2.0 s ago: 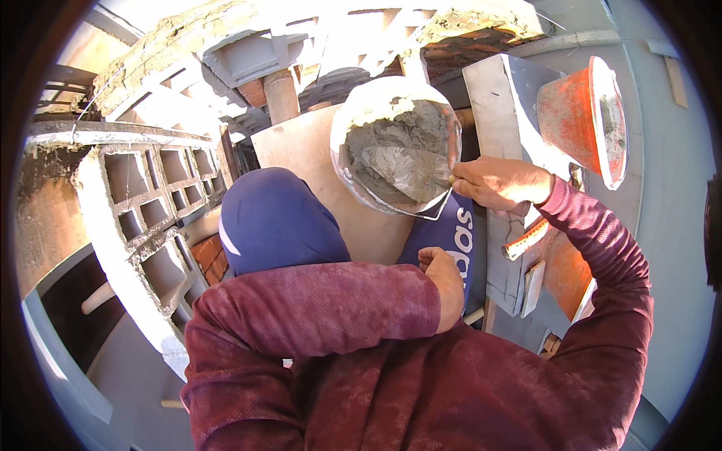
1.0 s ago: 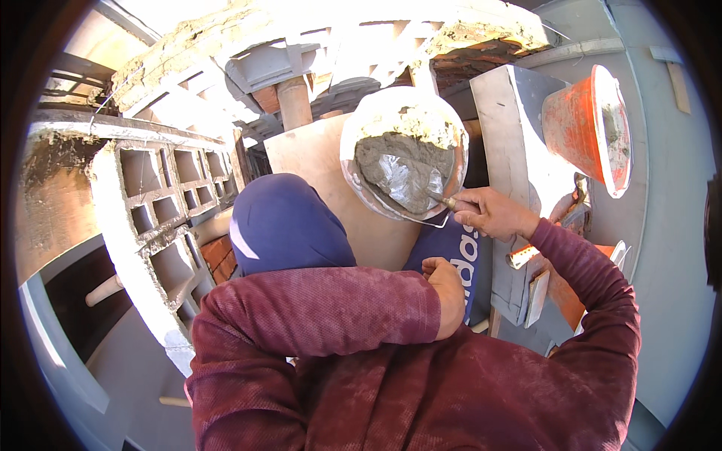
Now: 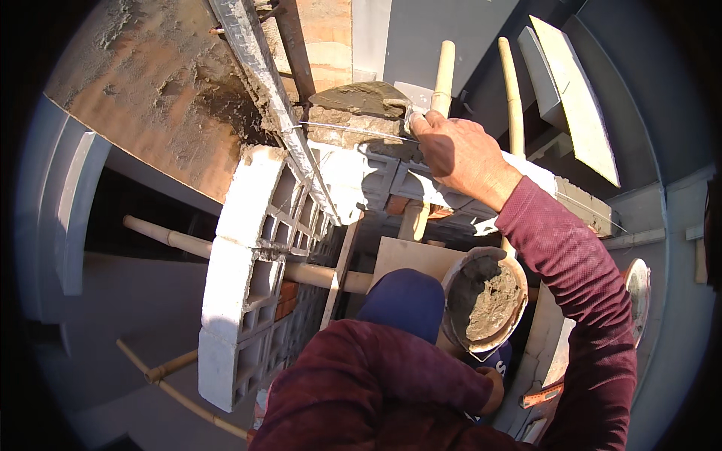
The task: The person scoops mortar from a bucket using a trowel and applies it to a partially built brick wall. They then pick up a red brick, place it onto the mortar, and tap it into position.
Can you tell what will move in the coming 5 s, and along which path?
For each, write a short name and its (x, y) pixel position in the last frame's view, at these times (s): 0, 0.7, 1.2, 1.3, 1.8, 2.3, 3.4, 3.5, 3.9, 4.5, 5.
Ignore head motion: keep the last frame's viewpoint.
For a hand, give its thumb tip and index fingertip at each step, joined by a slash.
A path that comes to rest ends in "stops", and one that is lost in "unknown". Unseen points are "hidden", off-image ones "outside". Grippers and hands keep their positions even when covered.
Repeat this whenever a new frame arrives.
steel trowel with wooden handle: (375, 101) (524, 325) (491, 315) (498, 323) (533, 358) stops
left hand: (470, 409)/(476, 399) (445, 429)/(457, 418) (431, 448)/(441, 436) (429, 450)/(439, 439) outside (542, 381)/(558, 369) unknown
right hand: (439, 149)/(431, 127) (548, 354)/(552, 351) (506, 339)/(513, 337) (515, 336)/(521, 330) (548, 388)/(546, 383) (494, 442)/(514, 436) outside outside outside outside outside

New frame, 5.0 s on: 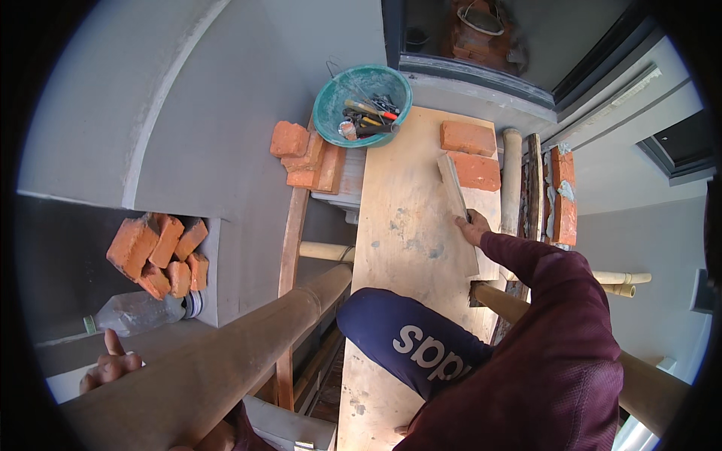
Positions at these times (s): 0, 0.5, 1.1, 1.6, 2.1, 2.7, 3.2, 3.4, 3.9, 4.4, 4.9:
red clay brick: (476, 173) (476, 173) (476, 173) (465, 177) (456, 278) outside outside outside outside outside outside
short wooden slat: (458, 212) (468, 128) hidden hidden hidden hidden hidden hidden hidden hidden hidden
left hand: (151, 443)/(81, 351) outside/(103, 369) (140, 417)/(100, 365) unknown
right hand: (453, 217)/(462, 213) (465, 138)/(470, 121) (485, 147)/(476, 124) (476, 194)/(461, 158) (467, 272)/(448, 272) outside outside outside outside outside outside

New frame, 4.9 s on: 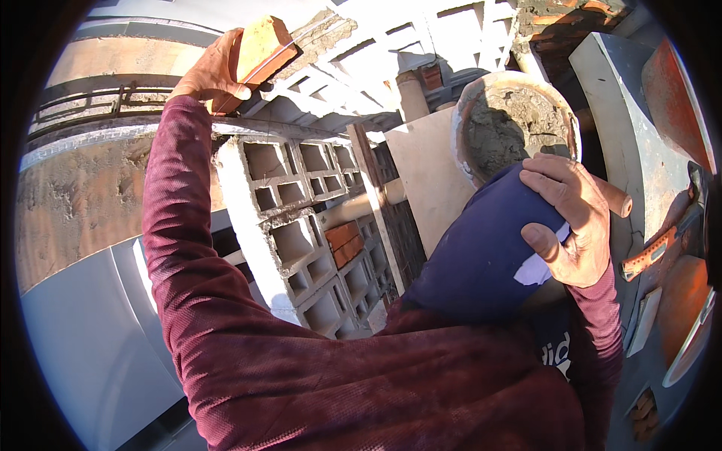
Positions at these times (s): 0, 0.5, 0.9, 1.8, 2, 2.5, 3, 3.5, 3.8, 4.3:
steel trowel with wooden handle: (604, 194) (604, 194) (604, 194) (604, 194) (604, 194) (604, 194) (567, 168) (565, 144) (562, 139) (572, 151)
left hand: (245, 92)/(244, 25) (243, 92)/(246, 28) (244, 96)/(248, 29) (241, 90)/(248, 37) (242, 94)/(246, 42) (203, 116)/(215, 73) (208, 95)/(224, 87) (293, 68)/(264, 18) (288, 62)/(273, 28) (285, 65)/(268, 29)
right hand: (522, 232)/(532, 175) (497, 230)/(505, 171) (497, 229)/(502, 171) (492, 237)/(499, 178) (493, 240)/(502, 180) (595, 179)/(600, 149) (584, 196)/(581, 171) (573, 179)/(571, 161) (578, 176)/(581, 162) (612, 180)/(619, 175)

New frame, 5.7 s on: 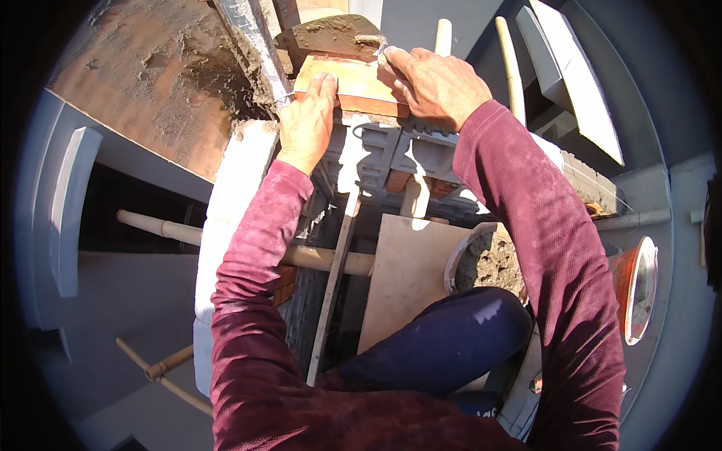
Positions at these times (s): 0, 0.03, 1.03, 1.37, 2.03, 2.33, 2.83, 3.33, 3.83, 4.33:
steel trowel with wooden handle: (344, 37) (345, 41) (354, 49) (357, 37) (366, 39) (358, 28) (365, 50) (377, 42) (569, 280) (556, 298)
left hand: (327, 98)/(329, 77) (327, 99)/(329, 77) (332, 97)/(332, 77) (331, 97)/(330, 77) (338, 102)/(335, 76) (367, 119)/(363, 88) (357, 102)/(360, 82) (356, 102)/(357, 80) (441, 238)/(438, 233) (448, 235)/(452, 238)
right hand: (399, 80)/(400, 66) (399, 80)/(400, 66) (399, 78)/(399, 64) (413, 79)/(411, 66) (422, 85)/(419, 62) (424, 81)/(419, 53) (418, 90)/(417, 79) (430, 87)/(433, 73) (573, 335)/(581, 324) (539, 339)/(548, 324)

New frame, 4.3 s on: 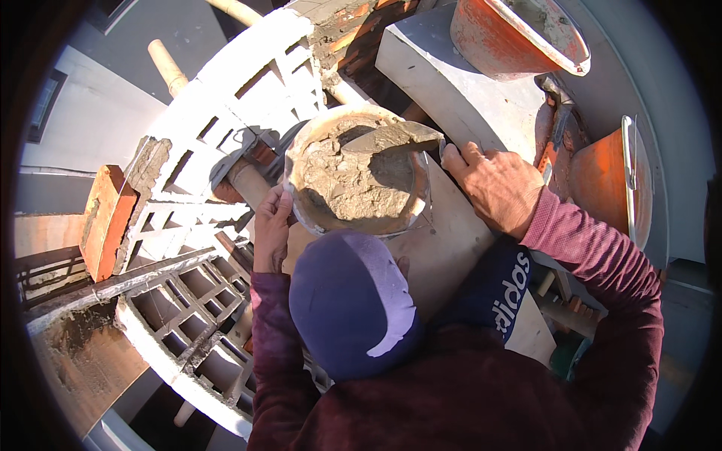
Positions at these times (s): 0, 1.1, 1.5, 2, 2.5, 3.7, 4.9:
steel trowel with wooden handle: (406, 139) (370, 167) (415, 162) (384, 204) (390, 187) (540, 31) (544, 20)
left hand: (286, 191)/(296, 185) (282, 189)/(291, 189) (286, 191)/(293, 192) (288, 196)/(297, 198) (283, 197)/(288, 198) (492, 15)/outside (493, 7)/outside
right hand: (469, 174)/(461, 150) (423, 193)/(417, 181) (476, 191)/(468, 173) (413, 198)/(408, 212) (457, 232)/(442, 206) (584, 73)/(579, 63) (606, 79)/(592, 73)

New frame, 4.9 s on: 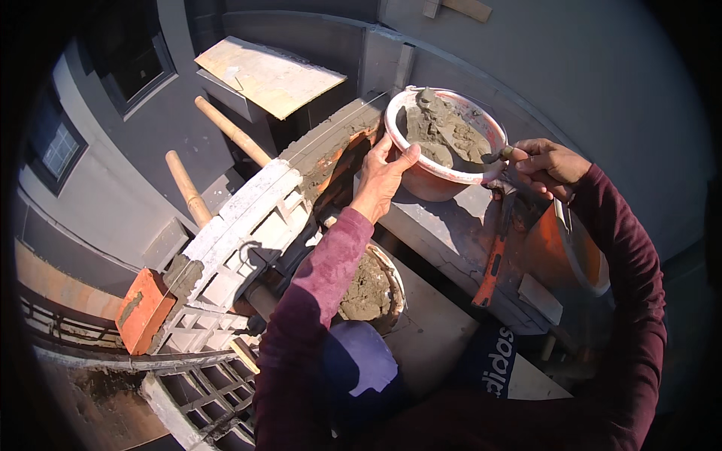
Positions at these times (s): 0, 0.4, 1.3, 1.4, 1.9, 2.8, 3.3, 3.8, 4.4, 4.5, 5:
steel trowel with wooden handle: (465, 138) (451, 170) (364, 278) (368, 273) (378, 276) (378, 282) (382, 285) (385, 285) stops
left hand: (422, 147)/(413, 130) (284, 254)/(278, 235) (308, 309)/(311, 298) (307, 310)/(309, 297) (305, 310)/(307, 295) (136, 281)/(123, 248) (136, 316)/(130, 271) (159, 281)/(146, 240) (165, 300)/(160, 240) (154, 306)/(152, 242) (148, 325)/(142, 270)
right hand: (523, 165)/(512, 165) (532, 210)/(510, 189) (436, 283)/(407, 267) (445, 280)/(415, 264) (431, 271)/(431, 259) (438, 288)/(430, 274) (438, 291)/(434, 278) (436, 290)/(431, 277) (439, 290)/(433, 276) (439, 289)/(433, 276) (442, 289)/(430, 270)

